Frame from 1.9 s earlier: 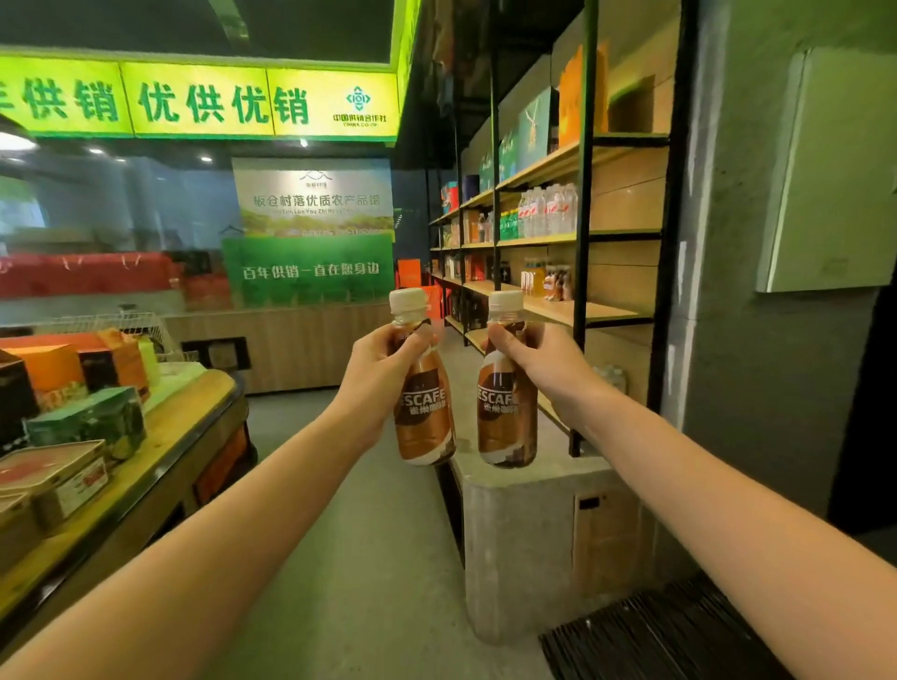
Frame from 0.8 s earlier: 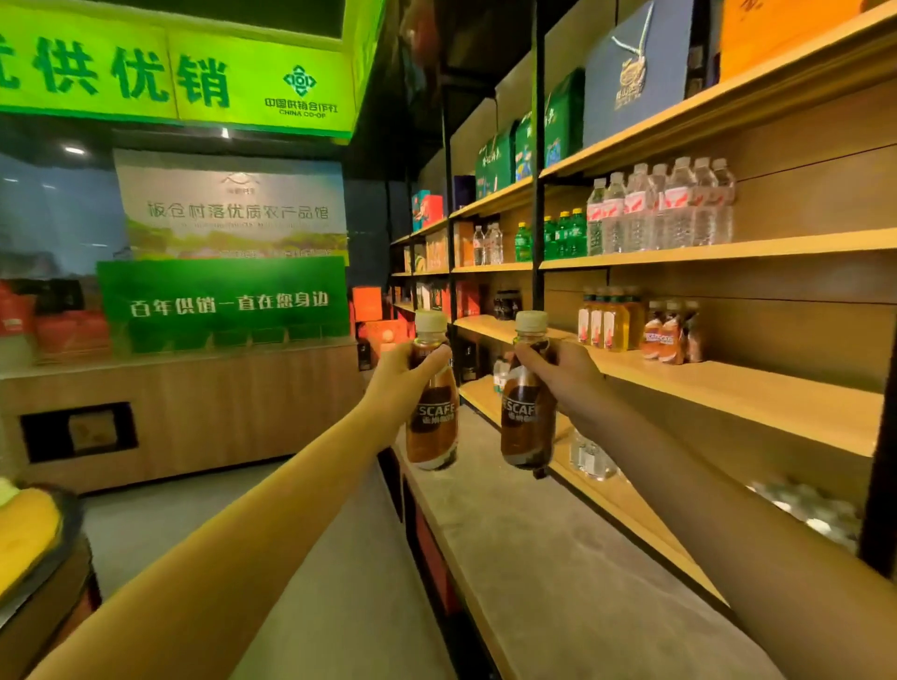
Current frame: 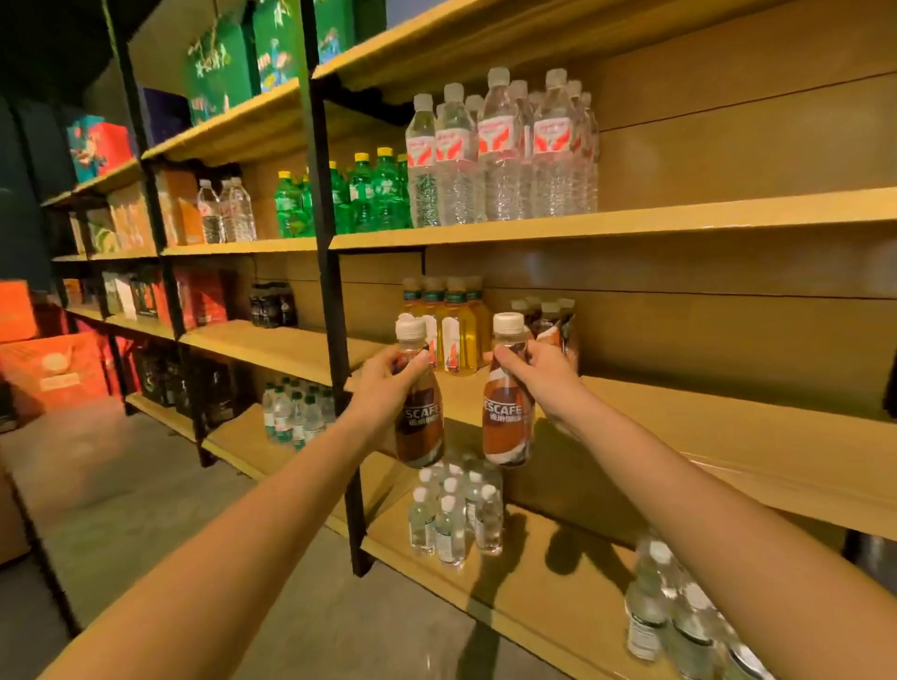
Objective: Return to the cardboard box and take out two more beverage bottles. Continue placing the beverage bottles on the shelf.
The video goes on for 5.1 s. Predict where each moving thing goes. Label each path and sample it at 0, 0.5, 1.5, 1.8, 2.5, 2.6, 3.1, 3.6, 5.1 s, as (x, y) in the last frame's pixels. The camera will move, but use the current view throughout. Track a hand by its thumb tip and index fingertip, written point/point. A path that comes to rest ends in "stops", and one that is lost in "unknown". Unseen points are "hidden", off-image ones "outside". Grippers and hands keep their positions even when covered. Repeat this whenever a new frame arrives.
Nescafe coffee bottle: (416, 397) (466, 356) (504, 358) (512, 356) (523, 354) (522, 354) (516, 353) (493, 344) hidden
Nescafe coffee bottle: (507, 394) (504, 356) (525, 357) (533, 356) (548, 356) (547, 356) (541, 354) (521, 350) hidden
left hand: (429, 351)/(425, 353) (474, 321)/(478, 320) (502, 387)/(495, 381) (510, 389)/(504, 382) (522, 385)/(512, 376) (521, 384)/(511, 375) (516, 383)/(500, 370) (501, 371)/(495, 332) unknown
right hand: (492, 347)/(494, 361) (506, 321)/(506, 323) (521, 381)/(557, 388) (526, 388)/(555, 396) (529, 386)/(566, 393) (528, 385)/(567, 393) (524, 383)/(574, 384) (547, 385)/(584, 352) unknown

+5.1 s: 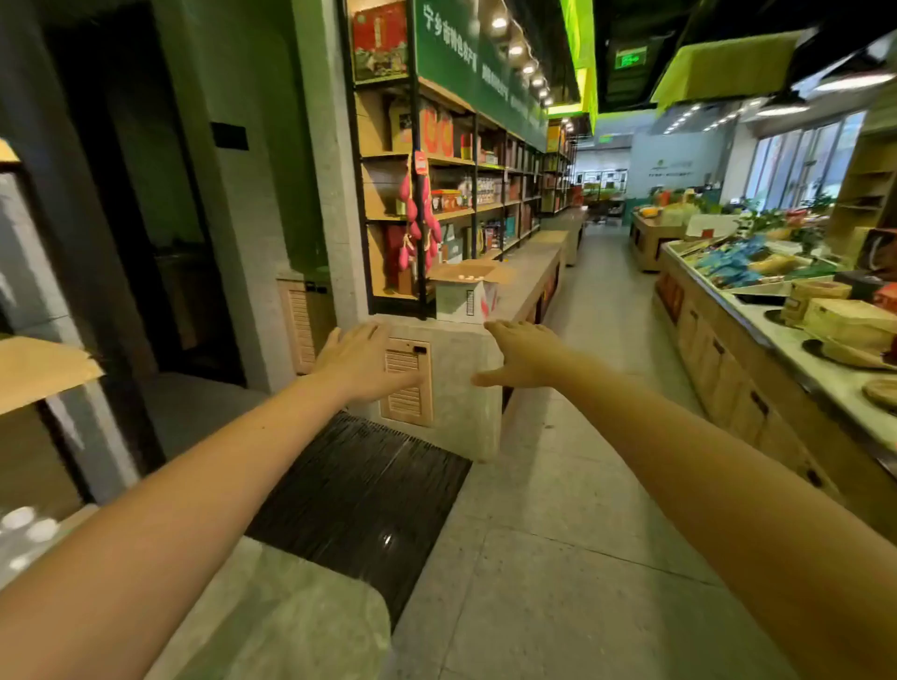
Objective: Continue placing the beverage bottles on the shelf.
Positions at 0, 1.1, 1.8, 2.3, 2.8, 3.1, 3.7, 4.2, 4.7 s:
left hand: (438, 370)/(406, 316) (603, 264)/(589, 245) (566, 242)/(554, 235) (512, 237)/(500, 231) (482, 245)/(469, 240) (476, 252)/(462, 249) (470, 281)/(457, 281) (470, 287)/(460, 291) (469, 292)/(465, 292)
right hand: (474, 373)/(492, 321) (611, 271)/(622, 254) (579, 239)/(582, 236) (522, 237)/(521, 233) (487, 244)/(482, 242) (478, 252)/(471, 252) (470, 279)/(461, 277) (470, 287)/(462, 288) (468, 290)/(461, 292)

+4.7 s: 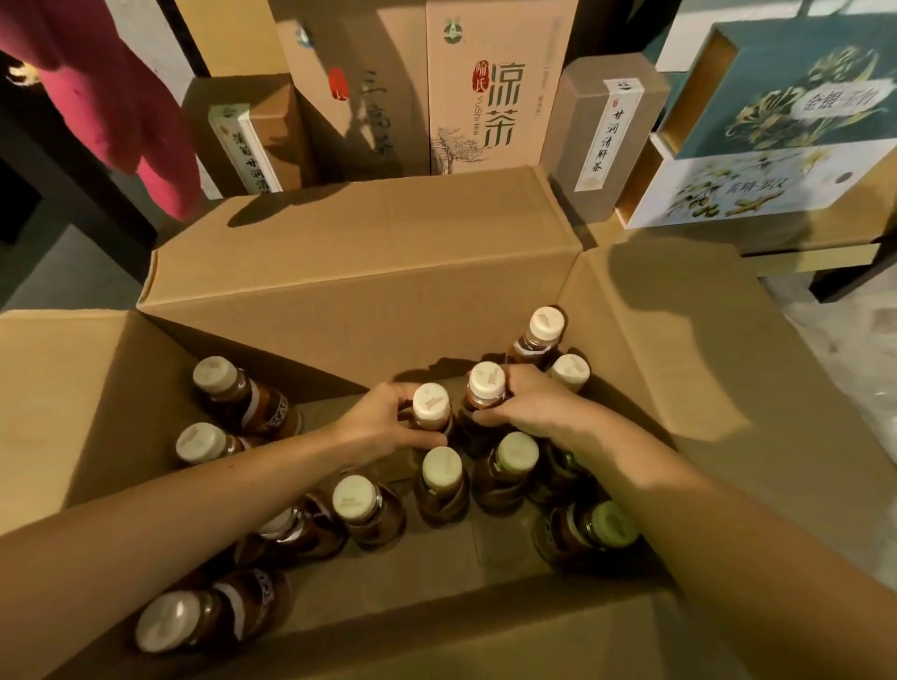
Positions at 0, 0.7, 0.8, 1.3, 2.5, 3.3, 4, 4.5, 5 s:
Nescafe coffee bottle: (432, 415) (428, 408) (425, 406) (380, 389) hidden hidden hidden hidden hidden
Nescafe coffee bottle: (485, 397) (477, 396) (476, 396) (462, 378) hidden hidden hidden hidden hidden
left hand: (443, 440)/(451, 413) (438, 429)/(449, 402) (438, 426)/(447, 399) (394, 362)/(399, 329) unknown
right hand: (469, 417)/(467, 383) (455, 414)/(454, 381) (452, 413)/(456, 378) (433, 366)/(440, 321) unknown

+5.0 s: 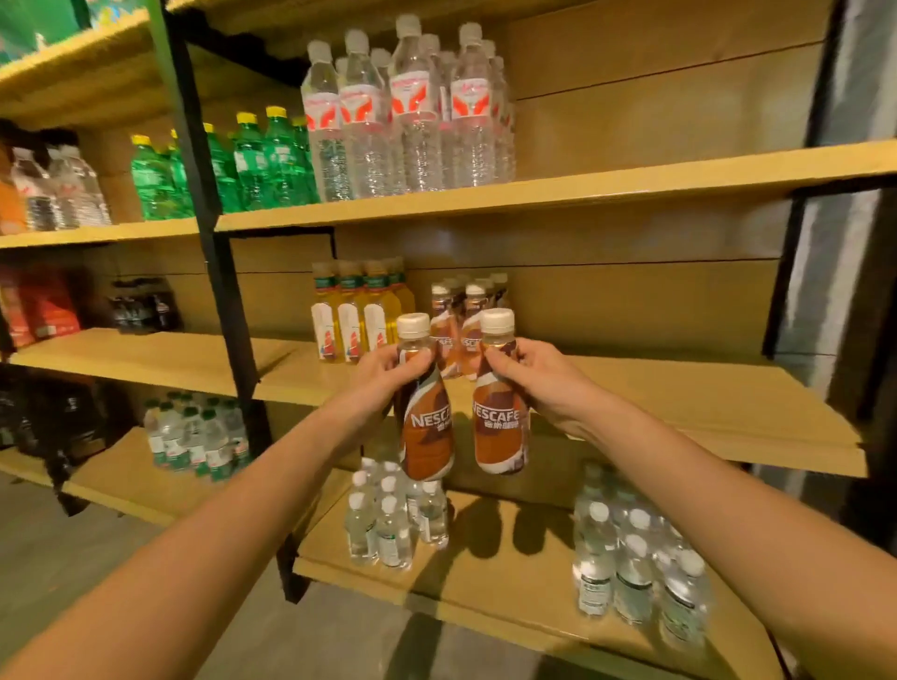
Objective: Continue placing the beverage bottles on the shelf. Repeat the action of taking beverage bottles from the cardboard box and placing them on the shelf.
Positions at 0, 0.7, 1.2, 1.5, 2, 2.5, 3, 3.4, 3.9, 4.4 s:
Nescafe coffee bottle: (423, 402) (532, 344) (549, 340) (550, 341) (558, 336) (558, 323) (553, 319) (553, 319) hidden hidden
Nescafe coffee bottle: (499, 397) (575, 344) (589, 339) (588, 341) (593, 334) (592, 321) (587, 316) (587, 316) hidden hidden
left hand: (441, 350)/(438, 351) (549, 315)/(562, 314) (562, 313)/(574, 310) (566, 381)/(551, 377) (571, 376)/(545, 371) (572, 354)/(551, 365) (564, 356)/(541, 346) (611, 384)/(602, 345) outside unknown
right hand: (477, 352)/(473, 357) (575, 319)/(576, 321) (589, 320)/(592, 310) (581, 382)/(607, 378) (583, 379)/(617, 376) (582, 361)/(615, 355) (595, 364)/(630, 360) (670, 393)/(728, 376) unknown

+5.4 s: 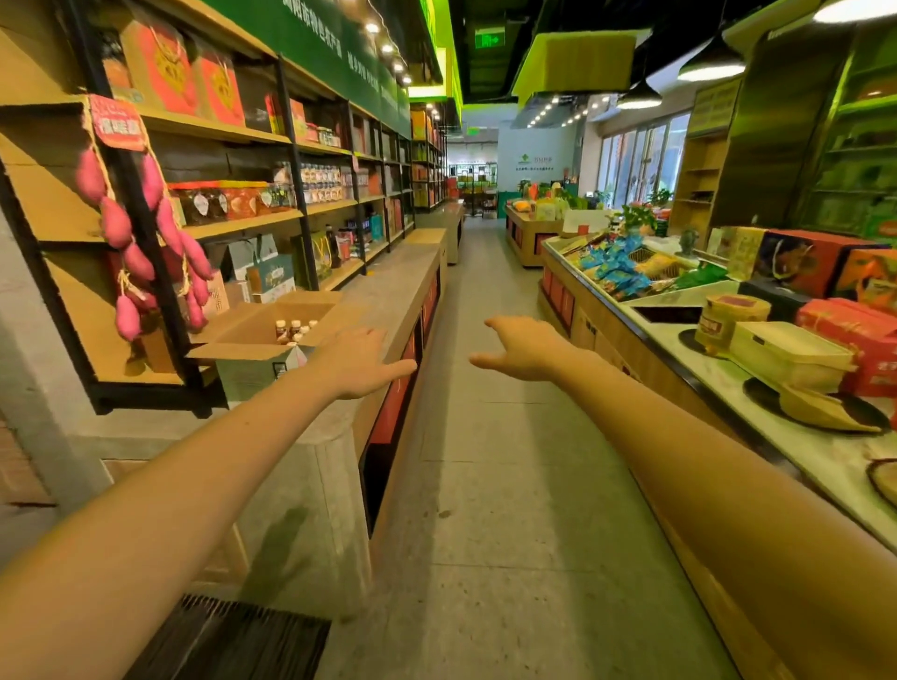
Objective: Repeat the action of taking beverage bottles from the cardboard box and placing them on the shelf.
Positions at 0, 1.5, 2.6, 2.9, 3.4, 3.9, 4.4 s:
Nescafe coffee bottle: hidden (289, 359) (289, 359) (289, 359) (289, 365) (287, 337) (282, 271)
Nescafe coffee bottle: hidden (297, 349) (297, 349) (297, 349) (297, 349) (292, 328) (283, 263)
left hand: (417, 362)/(383, 335) (289, 298)/(263, 290) (295, 357)/(267, 356) (293, 366)/(271, 365) (296, 369)/(278, 373) (291, 345)/(282, 344) (269, 267)/(260, 274)
right hand: (464, 357)/(489, 328) (303, 289)/(294, 285) (297, 354)/(274, 354) (298, 359)/(280, 363) (299, 361)/(284, 364) (290, 341)/(279, 342) (264, 264)/(263, 265)

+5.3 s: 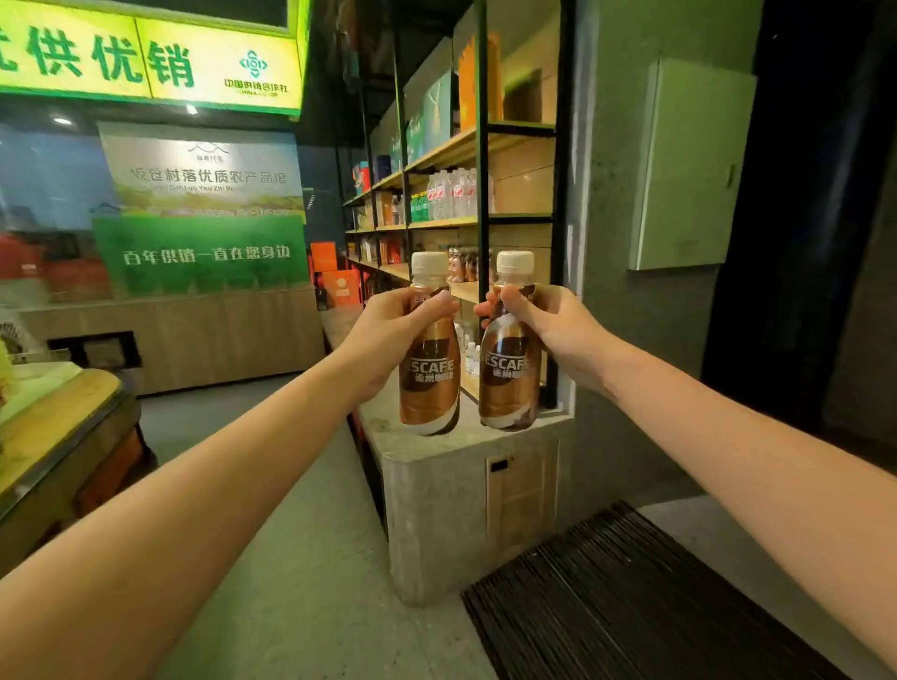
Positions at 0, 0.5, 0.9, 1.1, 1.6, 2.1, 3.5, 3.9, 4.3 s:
Nescafe coffee bottle: (429, 351) (299, 294) (295, 284) (300, 276) (352, 274) (406, 263) (458, 267) (468, 269) (475, 269)
Nescafe coffee bottle: (510, 346) (346, 285) (324, 280) (325, 276) (373, 272) (419, 264) (464, 268) (474, 270) (482, 270)
left hand: (442, 292)/(448, 299) (309, 263)/(311, 267) (300, 261)/(302, 264) (305, 258)/(308, 261) (359, 259)/(363, 261) (415, 253)/(416, 255) (459, 277)/(467, 277) (468, 282)/(472, 287) (476, 281)/(476, 287)
right hand: (481, 286)/(470, 302) (332, 254)/(332, 264) (317, 259)/(316, 265) (323, 259)/(320, 264) (376, 258)/(376, 262) (426, 255)/(424, 256) (461, 274)/(474, 275) (467, 283)/(480, 283) (476, 281)/(490, 285)

